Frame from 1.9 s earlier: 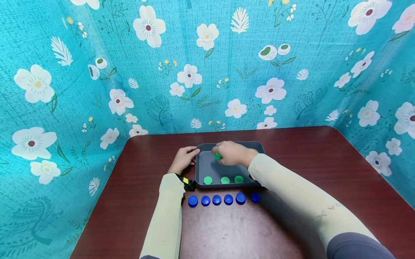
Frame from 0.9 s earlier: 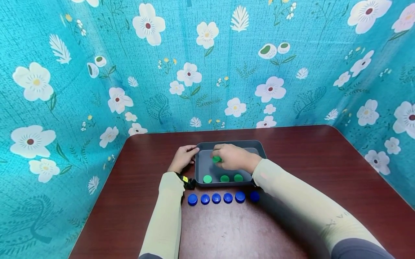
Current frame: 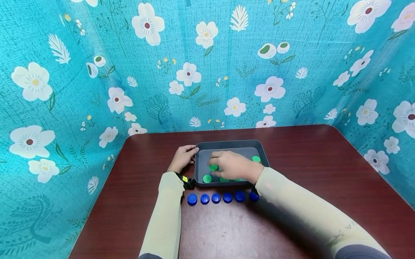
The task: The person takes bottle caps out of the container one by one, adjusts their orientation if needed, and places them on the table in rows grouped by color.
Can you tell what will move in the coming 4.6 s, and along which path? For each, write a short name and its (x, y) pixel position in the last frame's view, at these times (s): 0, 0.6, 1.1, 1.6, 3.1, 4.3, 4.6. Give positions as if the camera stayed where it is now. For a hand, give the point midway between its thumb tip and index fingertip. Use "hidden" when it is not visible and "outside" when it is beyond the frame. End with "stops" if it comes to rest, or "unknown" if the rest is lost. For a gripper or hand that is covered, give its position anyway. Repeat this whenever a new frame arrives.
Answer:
green bottle cap: (213, 168) (209, 177) (205, 186) (201, 195) (192, 215) stops
right hand: (213, 171) (209, 179) (205, 188) (201, 197) (194, 219) stops

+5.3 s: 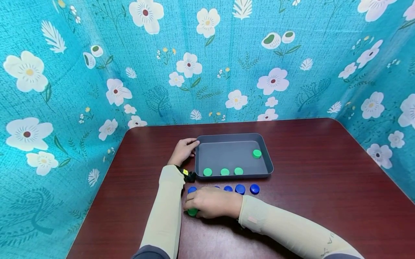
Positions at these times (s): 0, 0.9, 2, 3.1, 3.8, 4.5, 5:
right hand: (195, 213) (204, 199) (205, 174) (206, 173) (208, 175) (208, 172) (208, 170)

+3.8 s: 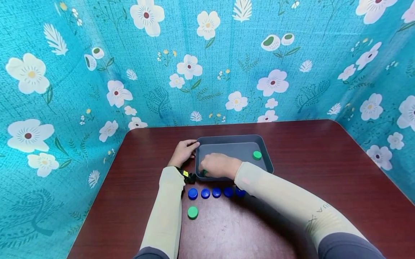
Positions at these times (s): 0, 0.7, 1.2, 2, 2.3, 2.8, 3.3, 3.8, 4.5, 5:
green bottle cap: (205, 173) (205, 172) (206, 171) (207, 172) (208, 173) (208, 176) (208, 179) (208, 184) (207, 193) (206, 200)
right hand: (208, 176) (208, 173) (208, 172) (208, 173) (209, 174) (209, 178) (208, 181) (208, 185) (206, 195) (206, 202)

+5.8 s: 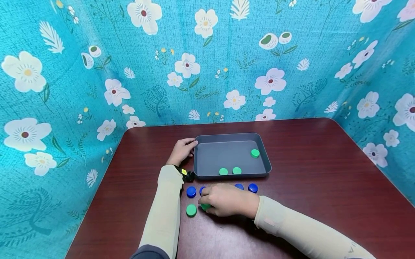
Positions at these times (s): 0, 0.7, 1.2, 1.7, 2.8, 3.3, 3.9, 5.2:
right hand: (206, 209) (205, 212) (206, 213) (205, 214) (206, 214) (210, 208) (216, 188) (242, 159)

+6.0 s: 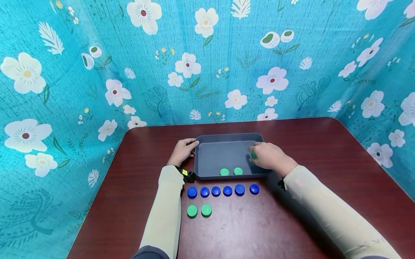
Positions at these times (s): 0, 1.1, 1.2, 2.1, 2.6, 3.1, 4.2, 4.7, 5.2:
green bottle cap: (254, 155) (252, 155) (252, 155) (253, 156) (245, 165) (235, 178) (226, 192) (224, 197) (222, 200)
right hand: (253, 156) (254, 156) (253, 156) (252, 158) (245, 166) (235, 179) (226, 193) (224, 198) (222, 201)

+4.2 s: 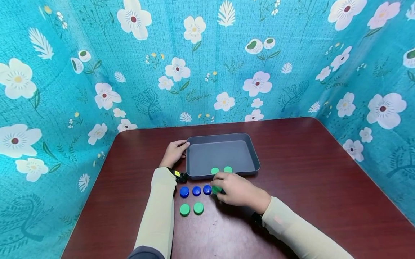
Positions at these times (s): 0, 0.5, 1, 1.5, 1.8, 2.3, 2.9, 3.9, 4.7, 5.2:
green bottle cap: (217, 189) (214, 194) (213, 197) (212, 200) (211, 203) (210, 205) stops
right hand: (217, 190) (214, 194) (213, 197) (212, 201) (211, 204) (210, 207) (210, 209) (210, 210) (211, 198) (213, 185)

